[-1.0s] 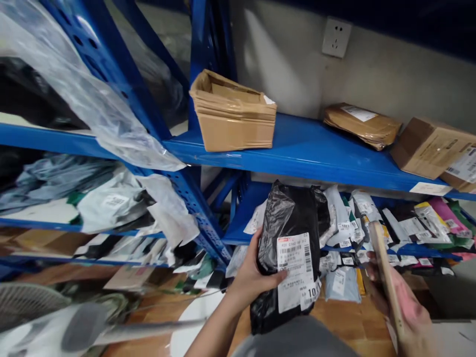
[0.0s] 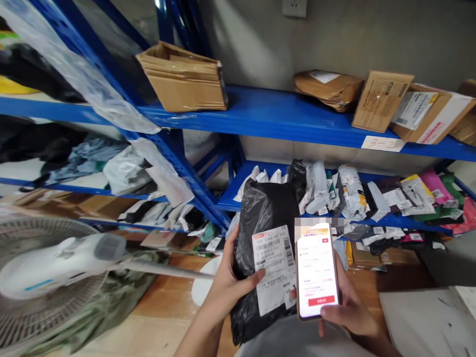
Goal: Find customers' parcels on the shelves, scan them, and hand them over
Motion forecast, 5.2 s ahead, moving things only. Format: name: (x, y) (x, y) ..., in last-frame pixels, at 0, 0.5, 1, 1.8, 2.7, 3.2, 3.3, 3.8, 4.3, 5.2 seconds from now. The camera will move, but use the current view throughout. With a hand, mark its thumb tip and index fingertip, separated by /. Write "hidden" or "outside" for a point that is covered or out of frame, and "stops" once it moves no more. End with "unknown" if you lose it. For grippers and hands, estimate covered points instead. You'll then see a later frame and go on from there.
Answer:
black plastic parcel with white label: (266, 258) (269, 250) (276, 242) (277, 242) (276, 242) (274, 244) (273, 243) (272, 244) (268, 243) (203, 316)
smartphone: (316, 272) (319, 263) (322, 257) (325, 259) (325, 258) (323, 258) (323, 258) (325, 253) (324, 247) (292, 269)
left hand: (264, 264)/(241, 225) (268, 254)/(245, 218) (276, 249)/(254, 215) (276, 250)/(255, 215) (274, 250)/(252, 216) (272, 250)/(251, 215) (272, 250)/(251, 215) (269, 247)/(249, 214) (264, 244)/(244, 218) (178, 332)/(142, 317)
right hand: (322, 318)/(325, 244) (325, 303)/(326, 238) (325, 292)/(324, 239) (328, 295)/(327, 238) (327, 286)/(324, 240) (325, 286)/(324, 239) (323, 286)/(324, 239) (338, 266)/(326, 233) (332, 244)/(327, 232) (289, 239)/(281, 250)

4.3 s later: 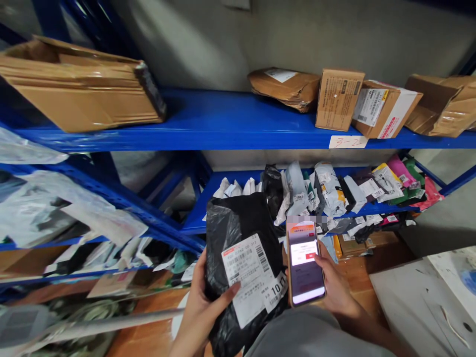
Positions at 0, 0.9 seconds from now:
black plastic parcel with white label: (244, 270) outside
smartphone: (305, 262) (276, 290)
left hand: (236, 275)/(210, 247) outside
right hand: (312, 257)/(308, 242) (268, 259)/(261, 271)

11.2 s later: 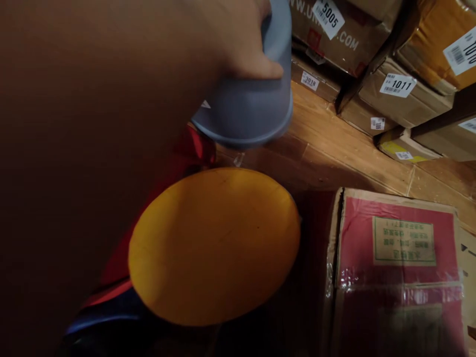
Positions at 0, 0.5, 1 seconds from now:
blue-grey plastic stool: (249, 79) (202, 23) outside
left hand: (314, 55)/(257, 17) (293, 69)/(264, 19) (300, 45)/outside

